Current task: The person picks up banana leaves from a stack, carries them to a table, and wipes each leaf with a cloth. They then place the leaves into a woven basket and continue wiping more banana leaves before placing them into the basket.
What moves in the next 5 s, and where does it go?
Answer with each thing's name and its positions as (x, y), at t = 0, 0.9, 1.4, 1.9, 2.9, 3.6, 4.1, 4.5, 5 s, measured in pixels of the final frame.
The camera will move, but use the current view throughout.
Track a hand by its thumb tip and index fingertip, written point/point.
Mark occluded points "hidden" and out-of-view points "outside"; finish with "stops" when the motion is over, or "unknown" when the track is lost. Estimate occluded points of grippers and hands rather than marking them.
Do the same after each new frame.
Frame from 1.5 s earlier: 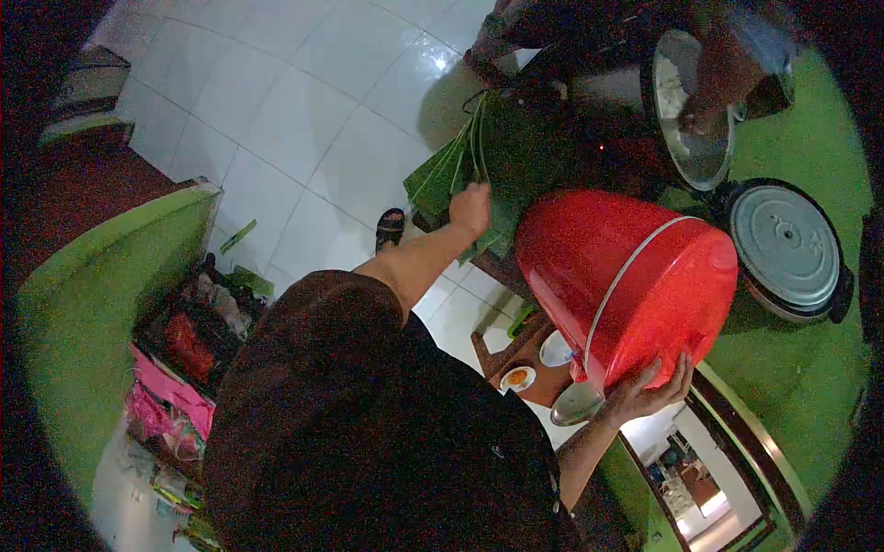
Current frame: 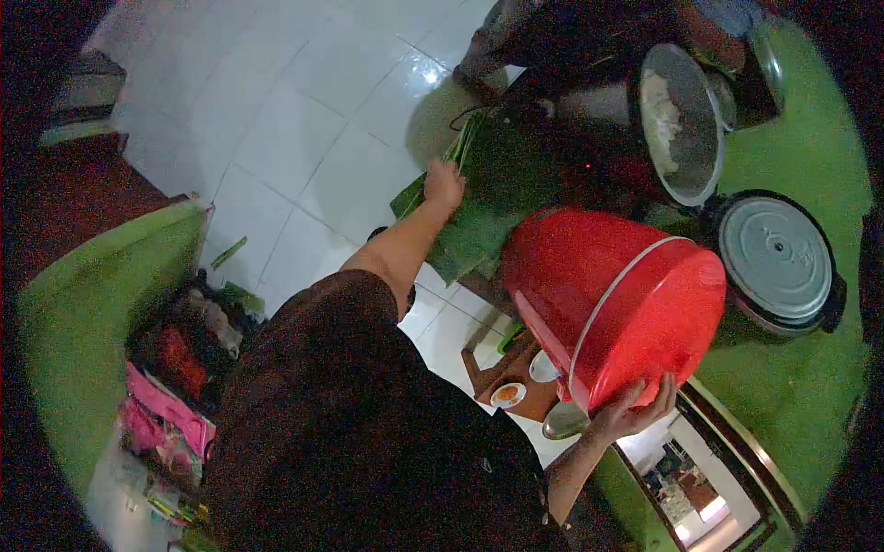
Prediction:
large banana leaf: (495, 186) (502, 195) (485, 187) (488, 186) (484, 199) (368, 314) (290, 480) (307, 530) outside
left hand: (458, 174)/(452, 168) (470, 232)/(479, 219) (437, 187)/(431, 177) (464, 186)/(464, 181) (455, 223)/(453, 215) (314, 323)/(301, 294) (283, 485)/(274, 481) (312, 540)/(303, 538) outside
right hand: (646, 381)/(669, 377) (636, 378)/(659, 370) (638, 375)/(659, 366) (639, 375)/(661, 366) (646, 377)/(666, 368) (648, 387)/(673, 381) (336, 424)/(321, 414) (309, 475)/(299, 480) (290, 538)/(287, 542)

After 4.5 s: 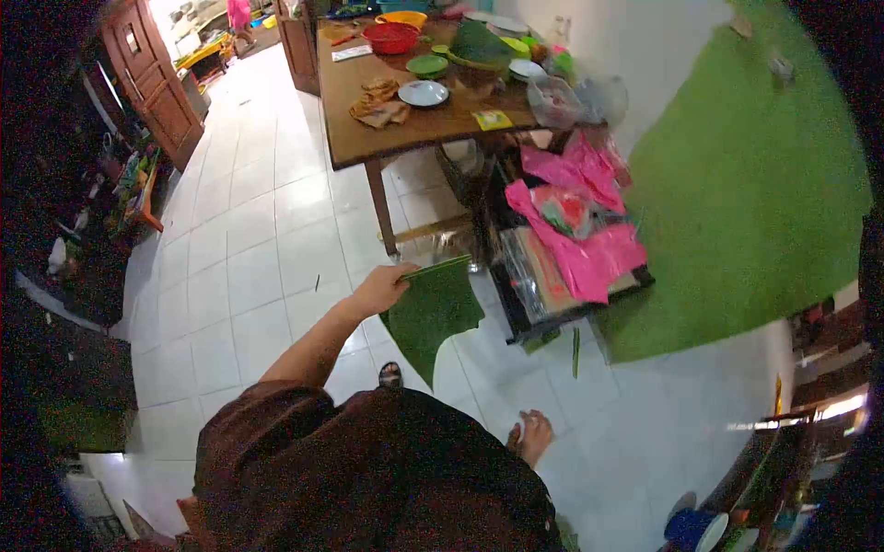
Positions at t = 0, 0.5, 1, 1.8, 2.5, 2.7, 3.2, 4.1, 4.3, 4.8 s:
large banana leaf: (432, 309) (279, 196) (224, 155) (294, 76) (367, 69) (365, 72) (365, 71) (352, 71) stops
small square banana leaf: hidden (247, 165) (231, 102) (276, 41) hidden hidden hidden hidden hidden (325, 13)
orange striped cloth: (378, 105) (378, 105) (378, 98) (393, 85) (353, 86) (370, 94) (364, 88) (370, 101) (351, 93) (373, 112)
left hand: (404, 283)/(414, 270) (237, 201)/(238, 191) (193, 172)/(191, 169) (268, 76)/(273, 77) (337, 76)/(342, 74) (336, 76)/(342, 76) (339, 75)/(344, 76) (341, 69)/(347, 71) (344, 73)/(349, 76) (344, 66)/(349, 70)
right hand: (516, 427)/(520, 413) (416, 229)/(413, 213) (360, 106)/(362, 86) (366, 77)/(374, 67) (340, 63)/(344, 57) (360, 67)/(363, 61) (351, 66)/(356, 61) (368, 78)/(378, 73) (338, 75)/(347, 69) (376, 89)/(387, 86)

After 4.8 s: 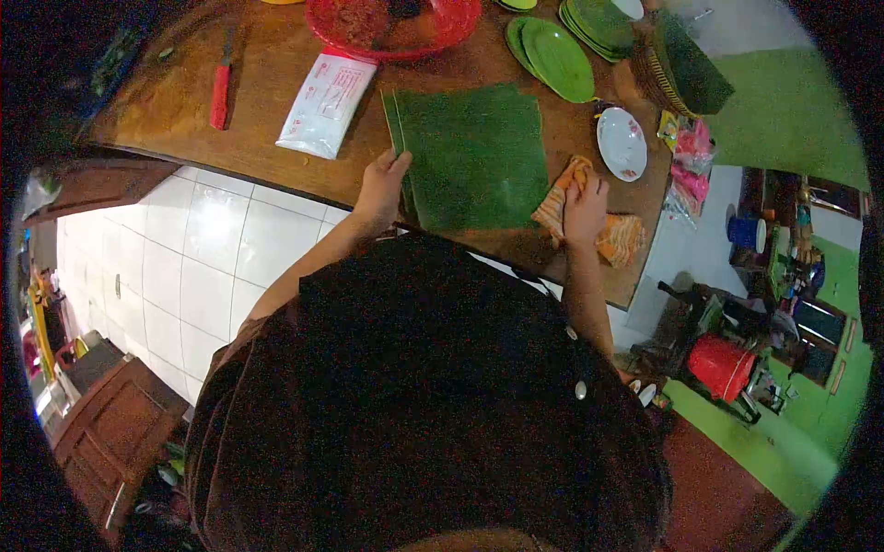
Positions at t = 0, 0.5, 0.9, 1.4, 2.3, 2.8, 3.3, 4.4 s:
large banana leaf: (470, 156) (395, 71) (326, 34) (521, 165) (470, 142) (515, 165) (530, 178) (537, 140)
orange striped cloth: (587, 214) (587, 216) (588, 211) (609, 211) (525, 169) (500, 174) (514, 174) (592, 233)
left hand: (410, 158)/(420, 155) (350, 115)/(354, 106) (257, 99)/(253, 71) (452, 147)/(458, 123) (451, 155)/(460, 154) (456, 158)/(472, 153) (458, 164)/(466, 159) (462, 104)/(467, 91)
right hand: (575, 184)/(590, 171) (584, 185)/(597, 174) (584, 184)/(598, 172) (637, 202)/(651, 199) (515, 138)/(514, 119) (467, 143)/(469, 121) (485, 138)/(490, 117) (600, 194)/(623, 182)

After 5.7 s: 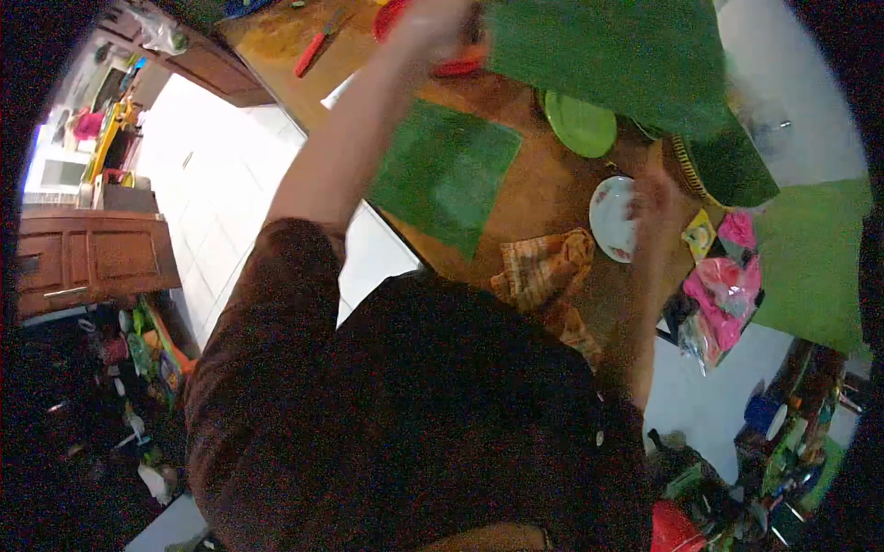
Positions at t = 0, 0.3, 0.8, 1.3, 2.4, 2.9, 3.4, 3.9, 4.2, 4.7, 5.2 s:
large banana leaf: (608, 52) (388, 33) (332, 82) (315, 73) (693, 172) (764, 186) (728, 158) (722, 162) (725, 169) (722, 150) (734, 155)
small square banana leaf: (442, 172) (442, 172) (435, 170) (437, 166) (455, 196) stops
left hand: outside (291, 53)/(292, 37) (251, 120)/(254, 105) (236, 112)/(236, 98) (626, 123)/(631, 115) (745, 130)/(747, 113) (698, 144)/(731, 103) (673, 130)/(688, 142) (678, 118)/(679, 125) (695, 147)/(690, 146) (712, 125)/(719, 124)
right hand: (635, 187)/(643, 177) (491, 190)/(522, 169) (507, 147)/(528, 135) (517, 136)/(524, 127) (636, 279)/(663, 271) (745, 243)/(771, 214) (729, 224)/(728, 192) (730, 219)/(726, 186) (714, 170)/(710, 151) (686, 174)/(679, 167) (756, 178)/(760, 165)

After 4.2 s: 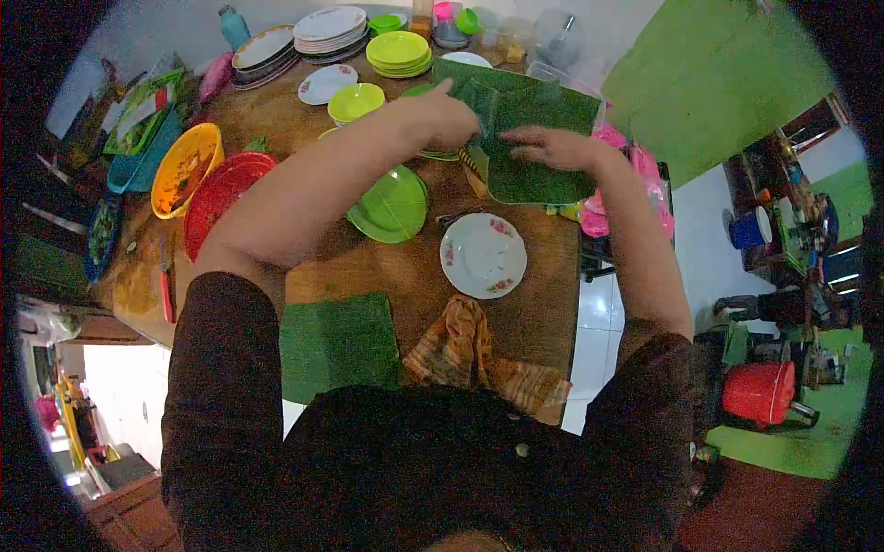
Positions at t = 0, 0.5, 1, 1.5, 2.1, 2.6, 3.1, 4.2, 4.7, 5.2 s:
large banana leaf: (528, 141) (518, 120) (523, 125) (513, 121) (723, 248) (757, 371) (751, 373) hidden hidden hidden
woven bamboo basket: (504, 166) (504, 166) (504, 166) (503, 148) (681, 259) (723, 380) (731, 386) hidden hidden hidden
left hand: (452, 139)/(460, 141) (489, 145)/(487, 145) (481, 121)/(489, 110) (308, 304)/(315, 292) (327, 355)/(330, 338) (391, 374)/(399, 352) (510, 368)/(504, 342) (718, 326)/(715, 321) (656, 292)/(647, 291) (679, 240)/(673, 246)
right hand: (516, 157)/(504, 137) (502, 171)/(495, 167) (559, 125)/(555, 107) (519, 194)/(527, 177) (686, 299)/(708, 295) (719, 396)/(738, 399) (721, 401)/(733, 396) (664, 441)/(665, 437) (692, 400)/(690, 400) (725, 299)/(724, 298)

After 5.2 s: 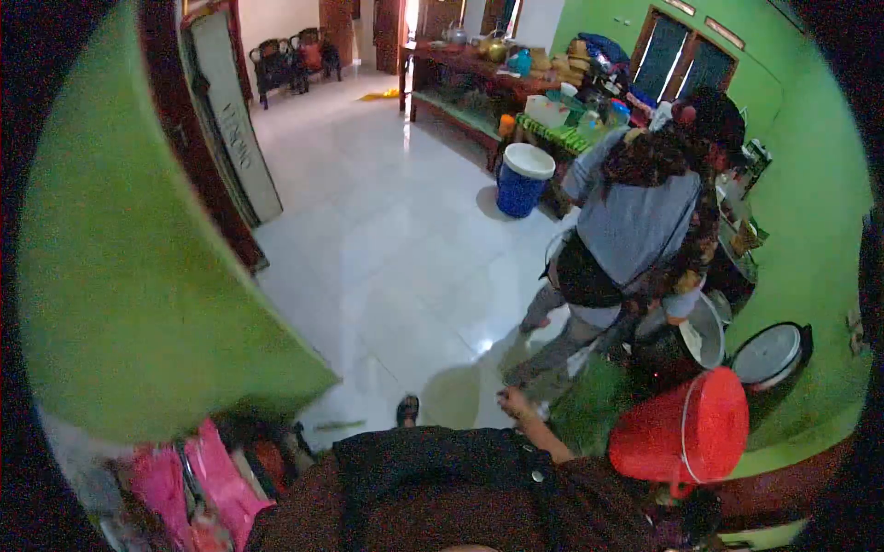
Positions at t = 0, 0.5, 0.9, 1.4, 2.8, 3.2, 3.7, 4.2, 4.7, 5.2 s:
stack of woven baskets: (577, 58) (577, 58) (577, 58) (577, 58) (577, 58) (577, 58) (577, 58) (575, 50) (583, 56) (579, 29)
left hand: (331, 462)/(333, 472) (363, 279)/(362, 288) (379, 248)/(377, 255) (381, 195)/(380, 199) (460, 79)/(459, 79) (495, 63)/(495, 61) (500, 68)/(498, 65) stops
right hand: (502, 404)/(502, 398) (518, 373)/(519, 375) (511, 283)/(511, 287) (488, 185)/(489, 186) (503, 113)/(503, 116) (537, 70)/(539, 72) (580, 57)/(582, 60) (577, 49)/(575, 48) (581, 58)/(586, 58) (581, 35)/(582, 32)

